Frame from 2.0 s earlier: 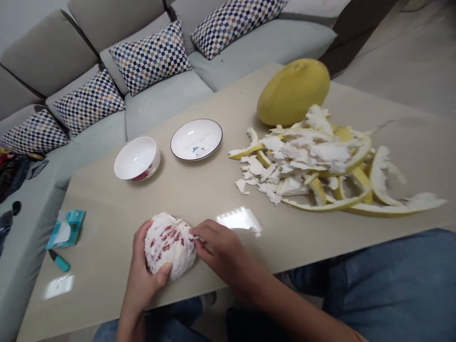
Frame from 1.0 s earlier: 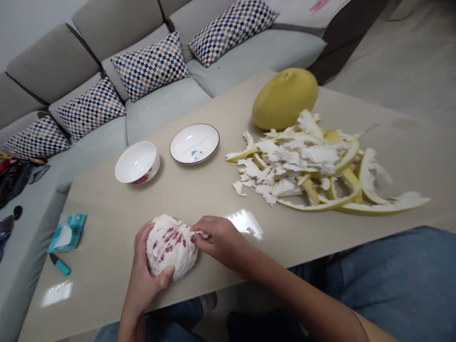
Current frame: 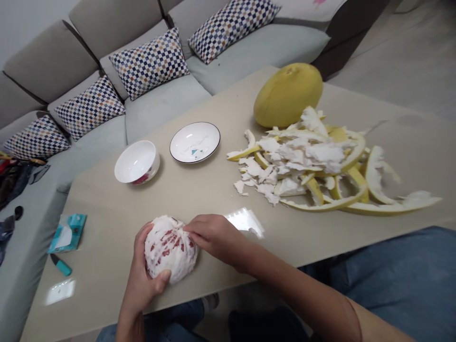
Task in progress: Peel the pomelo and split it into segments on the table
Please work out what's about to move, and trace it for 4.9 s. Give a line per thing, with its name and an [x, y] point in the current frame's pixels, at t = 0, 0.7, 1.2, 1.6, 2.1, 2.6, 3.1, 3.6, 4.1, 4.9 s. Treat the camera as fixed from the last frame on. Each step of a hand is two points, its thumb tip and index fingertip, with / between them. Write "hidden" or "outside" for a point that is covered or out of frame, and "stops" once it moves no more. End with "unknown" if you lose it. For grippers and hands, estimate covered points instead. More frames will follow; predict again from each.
peeled pomelo: [170, 249] [173, 251] [170, 249] [169, 247] [177, 255] [183, 246] [183, 239] [186, 238] [185, 237] [185, 232]
left hand: [170, 267]/[151, 226] [171, 274]/[154, 228] [164, 267]/[149, 225] [163, 257]/[147, 223] [162, 249]/[155, 225] [170, 229]/[163, 214] [174, 237]/[163, 211] [183, 238]/[166, 213] [180, 235]/[164, 213] [181, 233]/[163, 213]
right hand: [191, 234]/[182, 234] [203, 209]/[192, 210] [278, 170]/[261, 162] [249, 204]/[233, 193] [199, 259]/[193, 242] [208, 260]/[205, 238] [209, 252]/[204, 226] [212, 251]/[206, 230] [217, 237]/[205, 232] [214, 236]/[205, 230]

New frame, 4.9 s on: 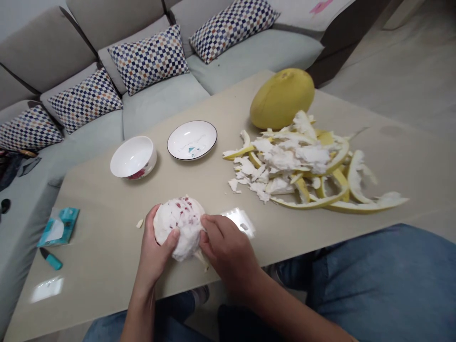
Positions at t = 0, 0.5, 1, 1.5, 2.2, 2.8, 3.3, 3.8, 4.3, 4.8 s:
left hand: [176, 226]/[159, 207] [176, 228]/[159, 208] [176, 230]/[159, 209] [175, 232]/[158, 210] [170, 233]/[158, 205] [181, 222]/[170, 202] [181, 215]/[175, 201] stops
right hand: [208, 229]/[199, 223] [206, 225]/[194, 218] [208, 219]/[201, 220] [205, 213]/[200, 214] [285, 165]/[277, 141] [206, 226]/[200, 220] [206, 225]/[200, 220] [209, 218]/[201, 218] [206, 218]/[199, 219] [203, 214]/[200, 219]

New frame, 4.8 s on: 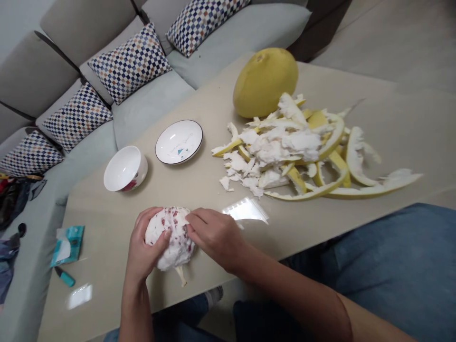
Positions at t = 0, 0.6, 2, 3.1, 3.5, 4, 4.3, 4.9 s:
peeled pomelo: [170, 237] [169, 241] [168, 245] [162, 243] stops
left hand: [168, 227]/[162, 211] [164, 233]/[159, 215] [172, 253]/[144, 223] [164, 251]/[143, 224] [157, 246]/[147, 222] [157, 239]/[150, 219] stops
right hand: [191, 222]/[189, 226] [185, 222]/[178, 221] [178, 234]/[172, 229] [193, 188]/[182, 189] [242, 171]/[228, 159] [178, 249]/[171, 232] [176, 246]/[168, 234] [174, 244]/[169, 236]

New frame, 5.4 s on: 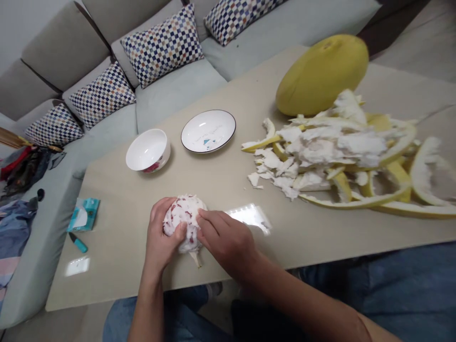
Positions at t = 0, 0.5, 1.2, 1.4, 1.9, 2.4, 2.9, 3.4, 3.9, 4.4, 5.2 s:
left hand: [182, 219]/[176, 201] [186, 223]/[178, 203] [186, 225]/[177, 203] [186, 226]/[176, 204] [185, 227]/[176, 205] [188, 229]/[174, 201] [187, 228]/[176, 202] [187, 228]/[175, 203] [186, 231]/[174, 204] [183, 228]/[168, 200] [187, 227]/[179, 204]
right hand: [201, 223]/[199, 223] [205, 220]/[202, 225] [207, 208]/[203, 209] [209, 204]/[206, 207] [278, 163]/[279, 139] [201, 216]/[204, 217] [203, 214]/[204, 217] [201, 213]/[200, 213] [221, 179]/[213, 179] [318, 149]/[309, 143] [209, 216]/[207, 218]

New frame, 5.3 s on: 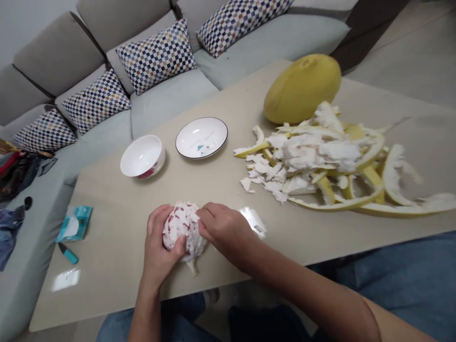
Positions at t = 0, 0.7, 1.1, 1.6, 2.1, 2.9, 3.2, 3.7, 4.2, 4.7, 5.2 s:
left hand: [182, 232]/[174, 210] [179, 232]/[170, 210] [176, 233]/[168, 210] [175, 234]/[168, 211] [174, 232]/[166, 210] [179, 225]/[170, 207] [179, 226]/[170, 208] [178, 225]/[168, 207] [179, 224]/[169, 206] [177, 224]/[167, 207] [174, 222]/[165, 203]
right hand: [204, 220]/[203, 223] [205, 207]/[200, 209] [203, 219]/[198, 205] [251, 167]/[235, 161] [208, 240]/[202, 223] [204, 233]/[198, 222] [205, 232]/[199, 226] [204, 226]/[200, 228] [205, 221]/[200, 220] [207, 211]/[201, 213] [281, 167]/[290, 136]

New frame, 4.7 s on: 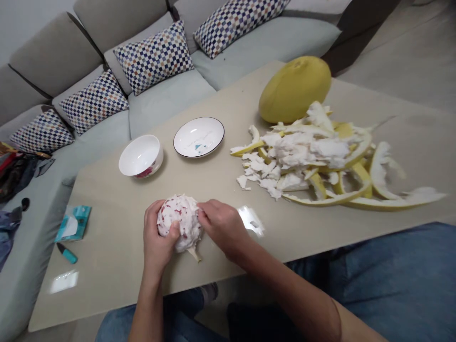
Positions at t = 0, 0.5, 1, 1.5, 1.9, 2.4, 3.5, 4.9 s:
left hand: [176, 221]/[166, 204] [173, 219]/[164, 201] [173, 218]/[163, 200] [173, 218]/[164, 199] [175, 220]/[166, 201] [175, 221]/[167, 201] [184, 232]/[173, 203] [184, 228]/[173, 202]
right hand: [205, 208]/[199, 210] [274, 164]/[282, 134] [219, 205]/[211, 200] [194, 223]/[192, 221] [196, 218]/[194, 221] [195, 214]/[194, 219] [204, 203]/[197, 206] [205, 221]/[202, 225]

